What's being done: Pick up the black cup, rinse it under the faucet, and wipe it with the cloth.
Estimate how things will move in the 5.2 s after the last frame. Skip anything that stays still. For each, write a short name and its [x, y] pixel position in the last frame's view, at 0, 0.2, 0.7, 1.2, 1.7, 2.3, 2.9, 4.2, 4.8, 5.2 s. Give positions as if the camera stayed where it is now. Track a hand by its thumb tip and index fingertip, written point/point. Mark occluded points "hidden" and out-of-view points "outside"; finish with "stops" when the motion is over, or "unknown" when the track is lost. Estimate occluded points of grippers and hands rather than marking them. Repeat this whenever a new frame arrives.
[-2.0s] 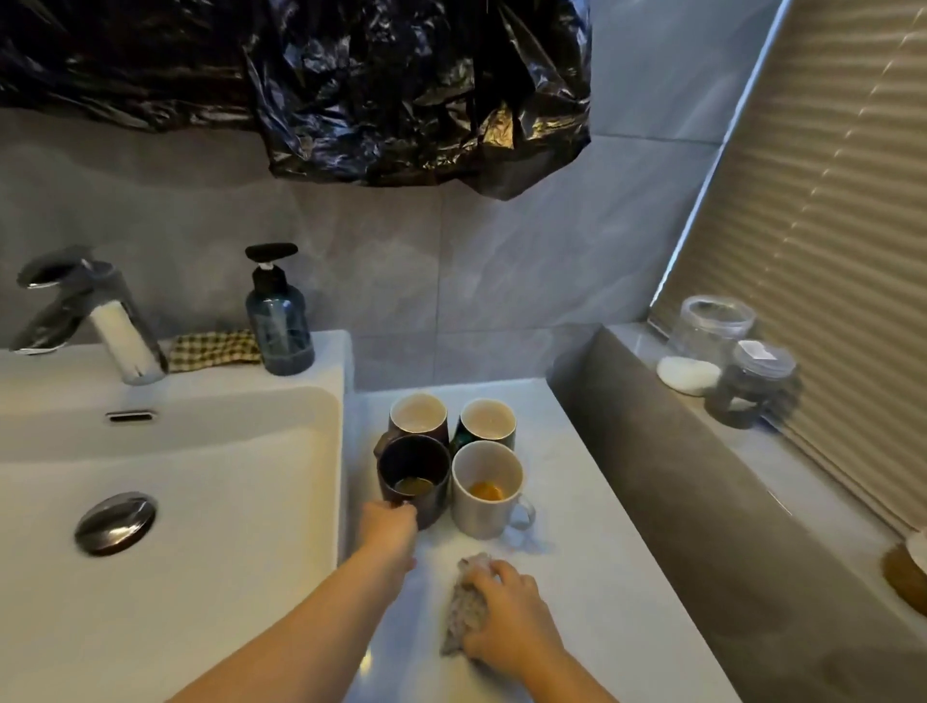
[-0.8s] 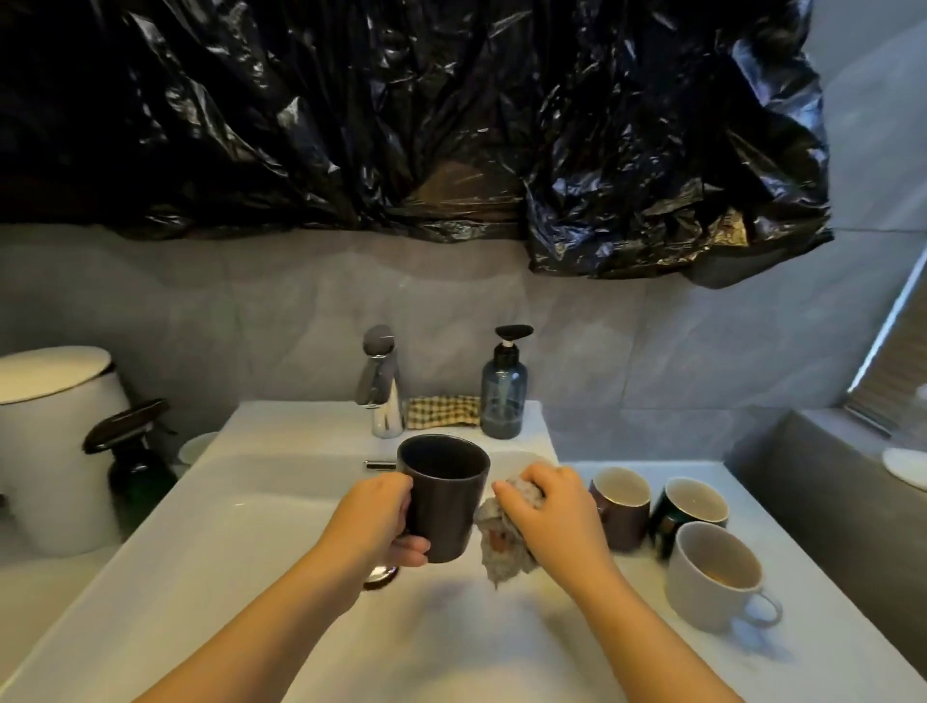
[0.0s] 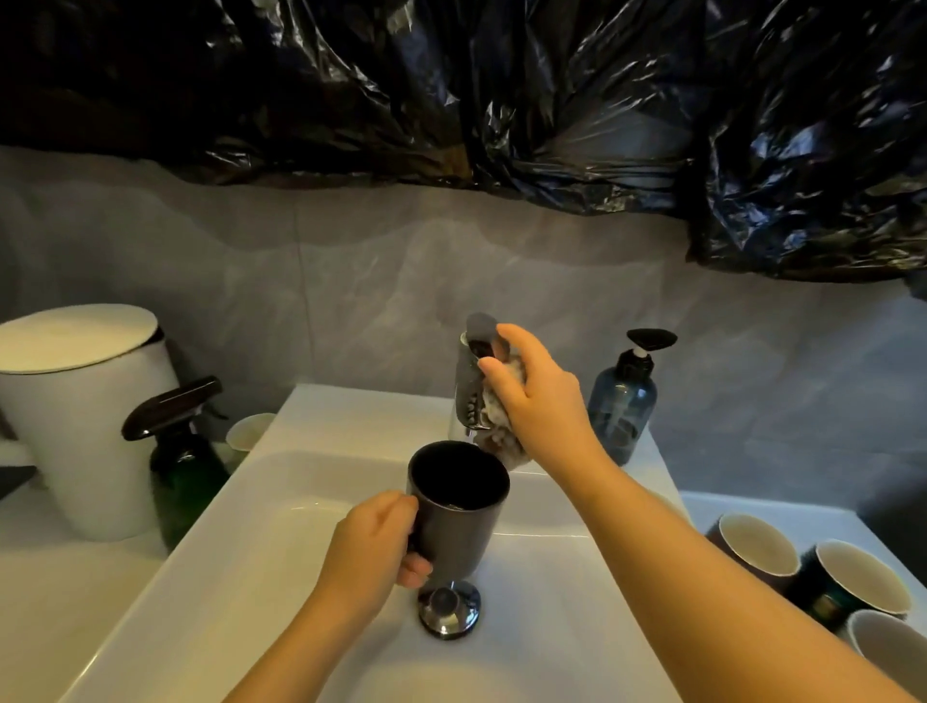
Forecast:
black mug: [456, 507] [457, 510] [456, 519] [461, 523] [461, 549] [483, 543] [445, 519] [464, 551] [452, 555] [430, 540]
gray dotted cloth: [501, 416] [507, 417] [500, 419] [499, 415] [535, 505] [554, 575] [544, 585] [512, 584] [502, 575] [492, 589]
left hand: [400, 501]/[406, 534] [401, 507]/[405, 547] [403, 505]/[406, 546] [409, 511]/[406, 551] [411, 534]/[408, 576] [446, 531]/[445, 570] [463, 554]/[449, 546] [439, 498]/[444, 537] [417, 509]/[422, 546] [404, 504]/[408, 542]
right hand: [482, 356]/[490, 323] [491, 359]/[493, 327] [492, 340]/[497, 318] [492, 326]/[495, 310] [531, 424]/[543, 405] [552, 537]/[558, 521] [545, 541]/[549, 524] [500, 512]/[468, 506] [499, 587]/[501, 567] [474, 493]/[468, 500]

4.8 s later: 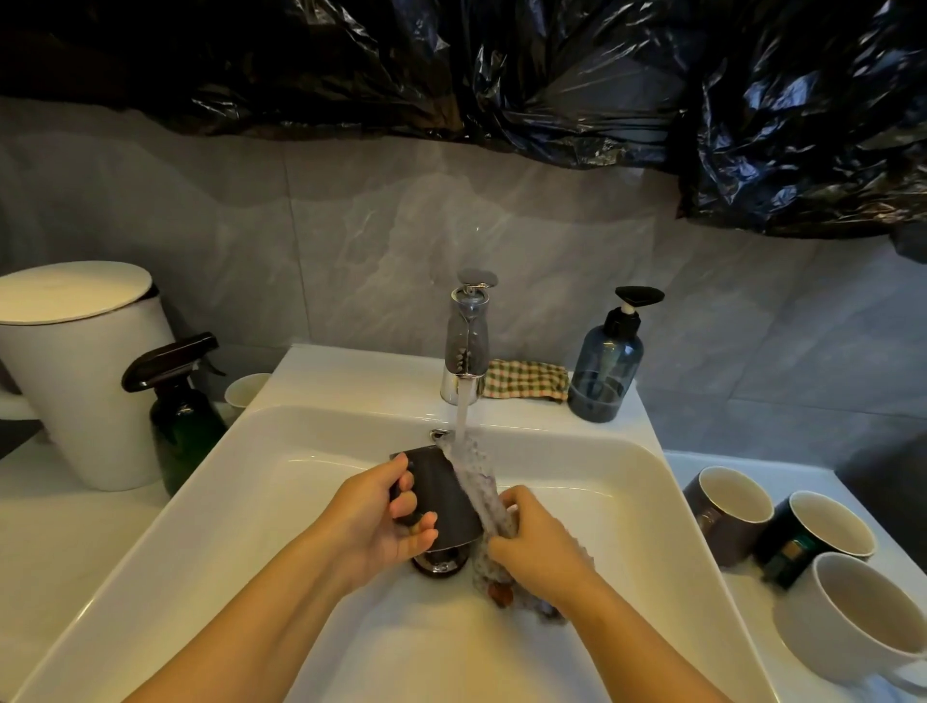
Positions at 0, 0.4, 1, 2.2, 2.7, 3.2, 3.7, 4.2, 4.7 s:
black mug: [442, 497] [421, 484] [430, 485] [465, 472] [441, 477] [436, 486] [442, 498] [422, 494] [435, 497]
gray dotted cloth: [490, 519] [478, 524] [453, 527] [471, 532] [450, 513] [452, 509] [469, 481] [441, 442] [466, 485]
left hand: [409, 456]/[413, 488] [397, 452]/[400, 484] [441, 462]/[440, 499] [437, 437]/[435, 465] [426, 430]/[445, 424] [418, 438]/[432, 430] stops
right hand: [487, 529]/[489, 512] [462, 438]/[457, 445] [449, 459]/[470, 417] [511, 451]/[459, 470] [464, 445]/[473, 425] [462, 460]/[464, 445] [471, 438]/[479, 431] [433, 456]/[436, 410] [451, 454]/[460, 446]

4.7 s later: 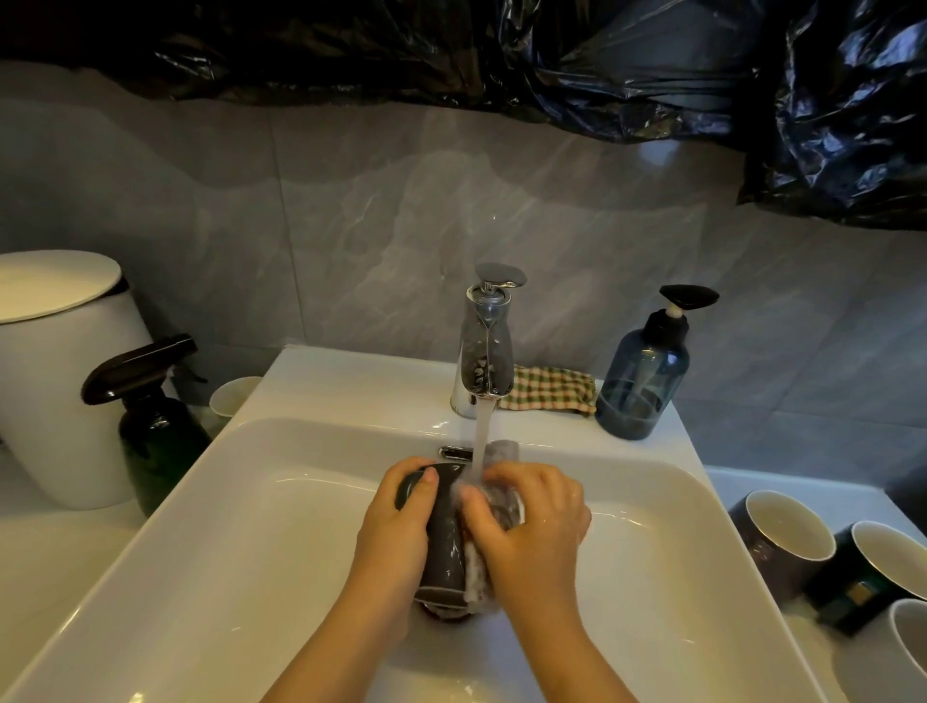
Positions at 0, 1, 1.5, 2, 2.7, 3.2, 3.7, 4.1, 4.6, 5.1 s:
black mug: [448, 533] [441, 526] [446, 524] [448, 502] [452, 516] [453, 510] [448, 508] [459, 523] [470, 526] [450, 517]
gray dotted cloth: [485, 522] [460, 542] [478, 545] [454, 540] [488, 571] [484, 584] [481, 559] [498, 566] [497, 581] [477, 564]
left hand: [427, 462]/[441, 453] [422, 459]/[435, 448] [424, 459]/[437, 449] [426, 461]/[438, 448] [417, 454]/[439, 445] [412, 451]/[433, 444] [399, 447]/[399, 440] [441, 455]/[428, 451] [438, 455]/[435, 455] [466, 472]/[442, 471]
right hand: [468, 485]/[477, 473] [473, 465]/[486, 427] [502, 463]/[508, 443] [471, 483]/[483, 440] [505, 476]/[487, 464] [491, 482]/[474, 463] [504, 453]/[496, 437] [513, 457]/[501, 446] [527, 462]/[476, 473] [480, 461]/[480, 453]

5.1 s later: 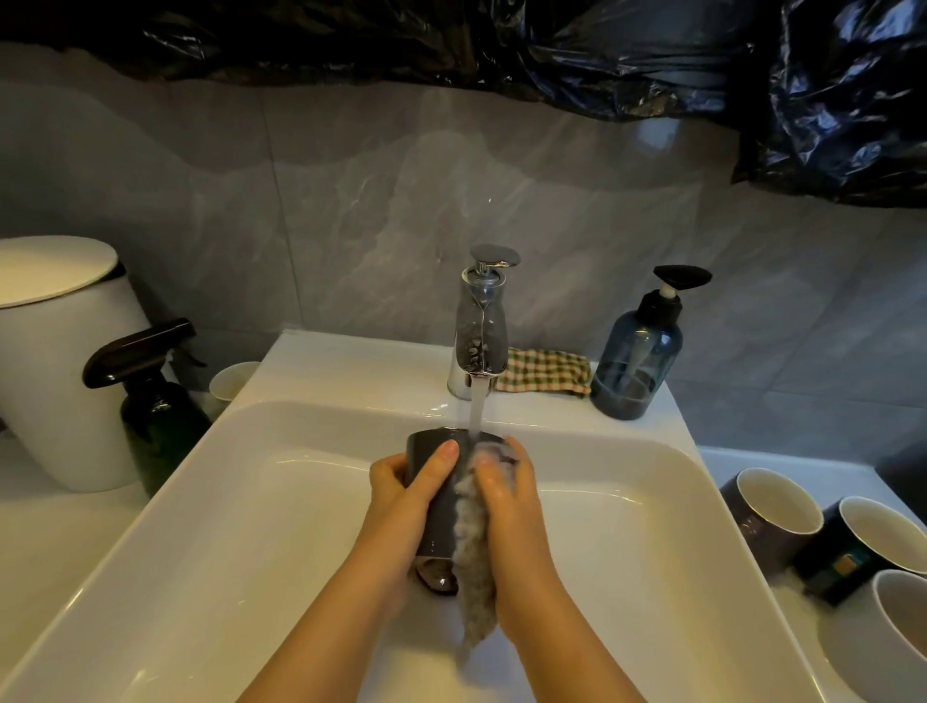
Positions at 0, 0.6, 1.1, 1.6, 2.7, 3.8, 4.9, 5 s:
black mug: [446, 494] [436, 500] [452, 501] [431, 473] [430, 509] [446, 509] [434, 492] [427, 480]
gray dotted cloth: [474, 539] [470, 521] [483, 539] [439, 509] [469, 493] [512, 473] [499, 455] [518, 484]
left hand: [461, 449]/[439, 450] [439, 444]/[445, 454] [438, 439]/[458, 453] [434, 430]/[438, 440] [450, 450]/[423, 438] [466, 464]/[422, 434] [429, 433]/[401, 436] [418, 422]/[398, 430]
right hand: [476, 439]/[477, 433] [488, 436]/[484, 426] [503, 437]/[489, 430] [442, 467]/[485, 409] [476, 444]/[493, 401] [513, 435]/[509, 425] [511, 432]/[504, 436] [551, 448]/[516, 442]

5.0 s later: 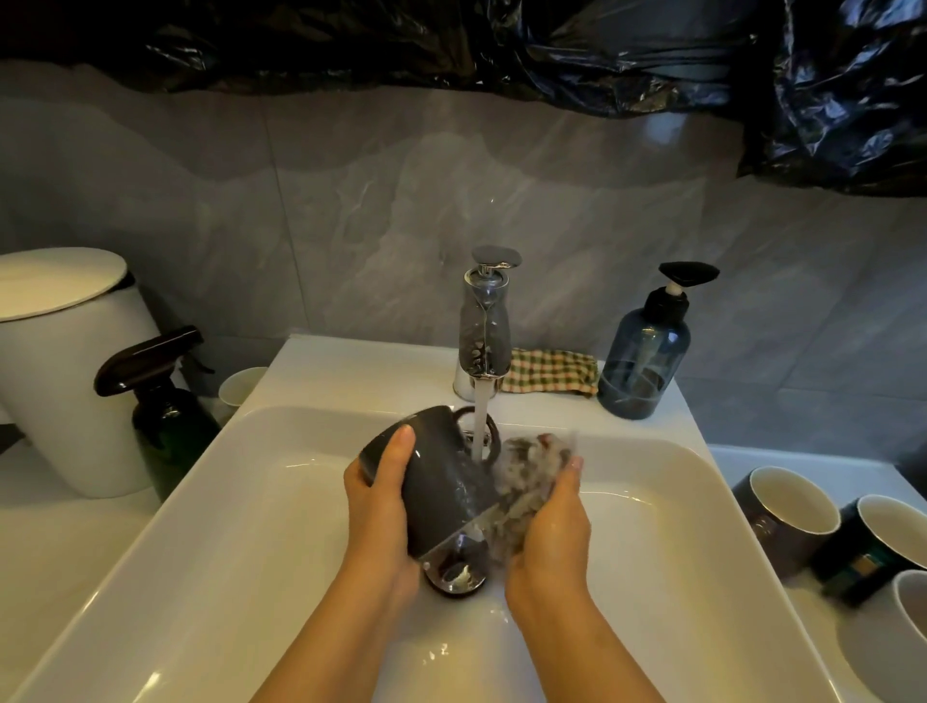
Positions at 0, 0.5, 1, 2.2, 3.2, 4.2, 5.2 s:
black mug: [433, 483] [479, 497] [417, 498] [462, 503] [437, 478] [442, 493] [436, 490]
gray dotted cloth: [524, 486] [542, 498] [438, 501] [577, 462] [501, 485] [511, 538] [481, 474]
left hand: [423, 425]/[404, 433] [493, 494]/[440, 422] [432, 450]/[453, 469] [446, 461]/[450, 457] [432, 443]/[418, 436] [438, 458]/[447, 468] [415, 448]/[453, 478]
right hand: [558, 449]/[521, 444] [546, 441]/[524, 424] [435, 485]/[433, 444] [550, 432]/[595, 434] [483, 450]/[490, 422] [475, 471]/[488, 455] [471, 453]/[464, 443]

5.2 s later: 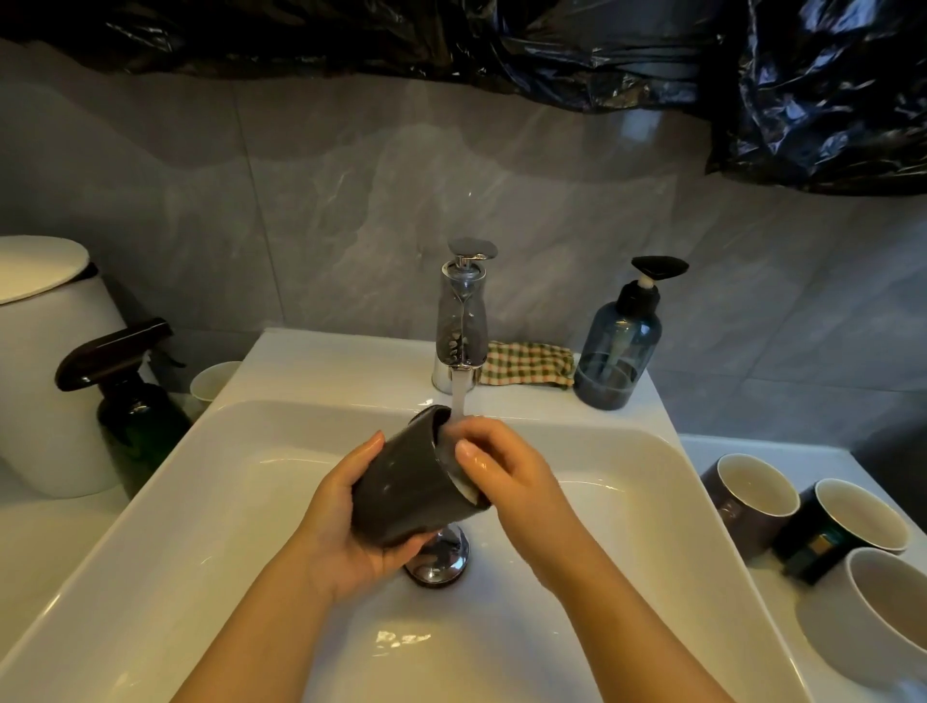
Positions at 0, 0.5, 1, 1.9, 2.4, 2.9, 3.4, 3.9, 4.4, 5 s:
black mug: [414, 481] [411, 496] [422, 497] [428, 491] [432, 488] [429, 497] [447, 496] [449, 497] [455, 499] [459, 495]
left hand: [393, 439]/[431, 469] [406, 446]/[430, 481] [415, 450]/[437, 474] [411, 434]/[416, 441] [419, 437]/[411, 434] [393, 428]/[418, 437] [412, 433]/[431, 427] [410, 428]/[429, 427] [414, 432]/[433, 421] [426, 435]/[440, 420]
right hand: [448, 443]/[442, 433] [407, 563]/[387, 492] [403, 552]/[381, 504] [424, 503]/[395, 473] [412, 480]/[402, 469] [437, 489]/[389, 472] [428, 470]/[418, 463] [447, 444]/[423, 453] [432, 483]/[419, 456] [436, 489]/[428, 455]

